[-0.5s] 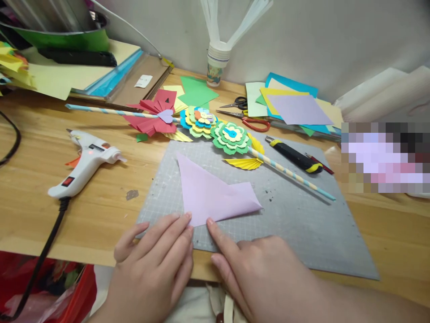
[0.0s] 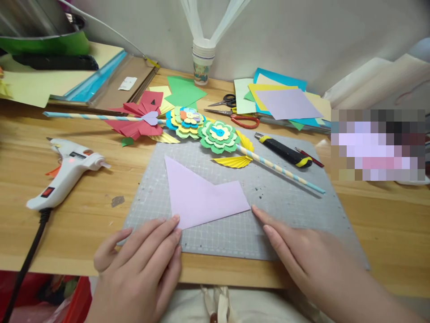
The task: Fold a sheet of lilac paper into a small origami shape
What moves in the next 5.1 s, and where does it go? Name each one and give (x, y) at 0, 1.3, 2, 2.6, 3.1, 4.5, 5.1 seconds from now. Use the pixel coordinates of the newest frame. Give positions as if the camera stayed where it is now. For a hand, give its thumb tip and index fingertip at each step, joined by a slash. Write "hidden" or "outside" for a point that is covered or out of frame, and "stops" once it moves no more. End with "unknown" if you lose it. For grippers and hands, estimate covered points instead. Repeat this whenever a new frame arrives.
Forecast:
lilac paper sheet: (200, 199) (210, 213) (214, 239) (203, 199) (211, 199) (213, 191) (209, 197)
left hand: (177, 247)/(184, 235) (190, 220)/(122, 159) (182, 257)/(201, 231) (183, 228)/(178, 231) (192, 226)/(209, 219) (213, 240)/(238, 223) (162, 244)/(202, 232)
right hand: (269, 229)/(251, 211) (242, 214)/(241, 218) (261, 243)/(242, 224) (250, 209)/(252, 217) (237, 231)/(222, 218) (265, 234)/(247, 216) (265, 232)/(248, 215)

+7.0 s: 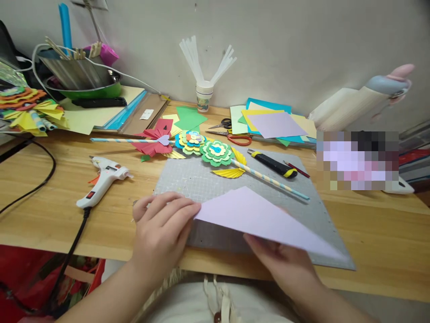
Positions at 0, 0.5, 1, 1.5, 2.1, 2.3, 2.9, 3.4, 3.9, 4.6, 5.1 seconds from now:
lilac paper sheet: (252, 218) (230, 231) (230, 219) (220, 201) (222, 200) (222, 201) (222, 200) (224, 200) (224, 201) (219, 205) (205, 216)
left hand: (187, 212)/(201, 209) (189, 215)/(200, 215) (198, 227)/(203, 226) (197, 214)/(197, 215) (206, 227)/(220, 222) (206, 228)/(216, 223) (206, 229)/(222, 221) (207, 229)/(221, 221) (214, 235)/(223, 223) (186, 234)/(186, 224) (195, 223)/(194, 220)
right hand: (246, 227)/(253, 199) (262, 235)/(237, 230) (253, 230)/(237, 217) (243, 204)/(240, 177) (242, 207)/(234, 188) (242, 208)/(234, 191) (241, 211)/(233, 199) (250, 233)/(237, 218) (259, 228)/(245, 218) (242, 215)/(237, 218) (210, 216)/(199, 206)

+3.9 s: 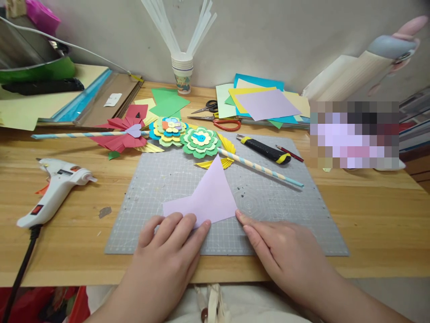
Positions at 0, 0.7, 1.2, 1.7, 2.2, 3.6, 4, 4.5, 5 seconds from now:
lilac paper sheet: (210, 200) (203, 206) (188, 220) (215, 238) (217, 229) (204, 203) stops
left hand: (198, 244)/(209, 226) (165, 244)/(166, 233) (177, 230)/(176, 226) (167, 235)/(175, 244) (168, 240)/(175, 239) (172, 222)/(168, 234) stops
right hand: (250, 229)/(235, 216) (229, 216)/(226, 218) (194, 220)/(179, 210) (253, 257)/(242, 227) (238, 223)/(228, 226) (228, 208)/(236, 214) stops

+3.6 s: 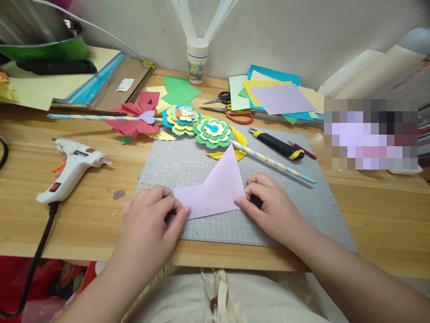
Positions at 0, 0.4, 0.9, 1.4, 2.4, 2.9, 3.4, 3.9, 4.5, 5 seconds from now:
left hand: (185, 207)/(180, 219) (185, 208)/(178, 219) (184, 208)/(177, 218) (184, 209)/(177, 219) (185, 210)/(178, 219) (185, 209)/(177, 219) (186, 208)/(177, 218) (186, 209)/(177, 218) (186, 209)/(177, 219) (184, 209)/(188, 209)

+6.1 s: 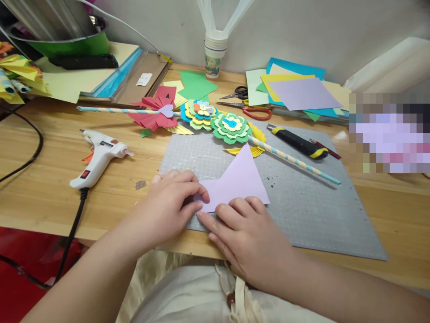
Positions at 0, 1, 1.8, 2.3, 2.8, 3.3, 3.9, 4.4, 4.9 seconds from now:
left hand: (198, 200)/(206, 203) (201, 200)/(207, 201) (200, 198)/(204, 200) (247, 222)/(249, 203) (191, 239)/(201, 215) (202, 225)/(199, 216) (212, 220)/(223, 216) (215, 219)/(222, 217) (235, 231)/(244, 212)
right hand: (209, 234)/(199, 216) (233, 234)/(219, 210) (283, 221)/(265, 203) (277, 225)/(264, 202) (282, 224)/(265, 204) (262, 200)/(267, 209) (249, 216)/(233, 213) (274, 208)/(260, 209) (282, 214)/(263, 202)

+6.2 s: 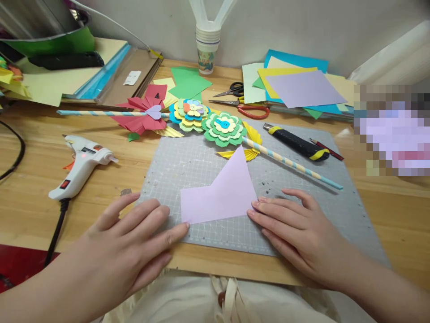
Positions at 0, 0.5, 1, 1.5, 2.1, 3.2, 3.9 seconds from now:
lilac paper sheet: (225, 193) (226, 194) (218, 208) (235, 235) (235, 222) (229, 217) (226, 198)
left hand: (176, 251)/(187, 231) (160, 256)/(175, 240) (190, 229)/(193, 203) (181, 265)/(194, 268) (206, 237)/(223, 219) (210, 203)/(217, 182) (201, 207)/(212, 187)
right hand: (270, 226)/(248, 217) (268, 228)/(248, 218) (226, 208)/(205, 183) (286, 273)/(259, 265) (280, 203)/(251, 196) (274, 191)/(268, 185) (286, 162)/(285, 148)

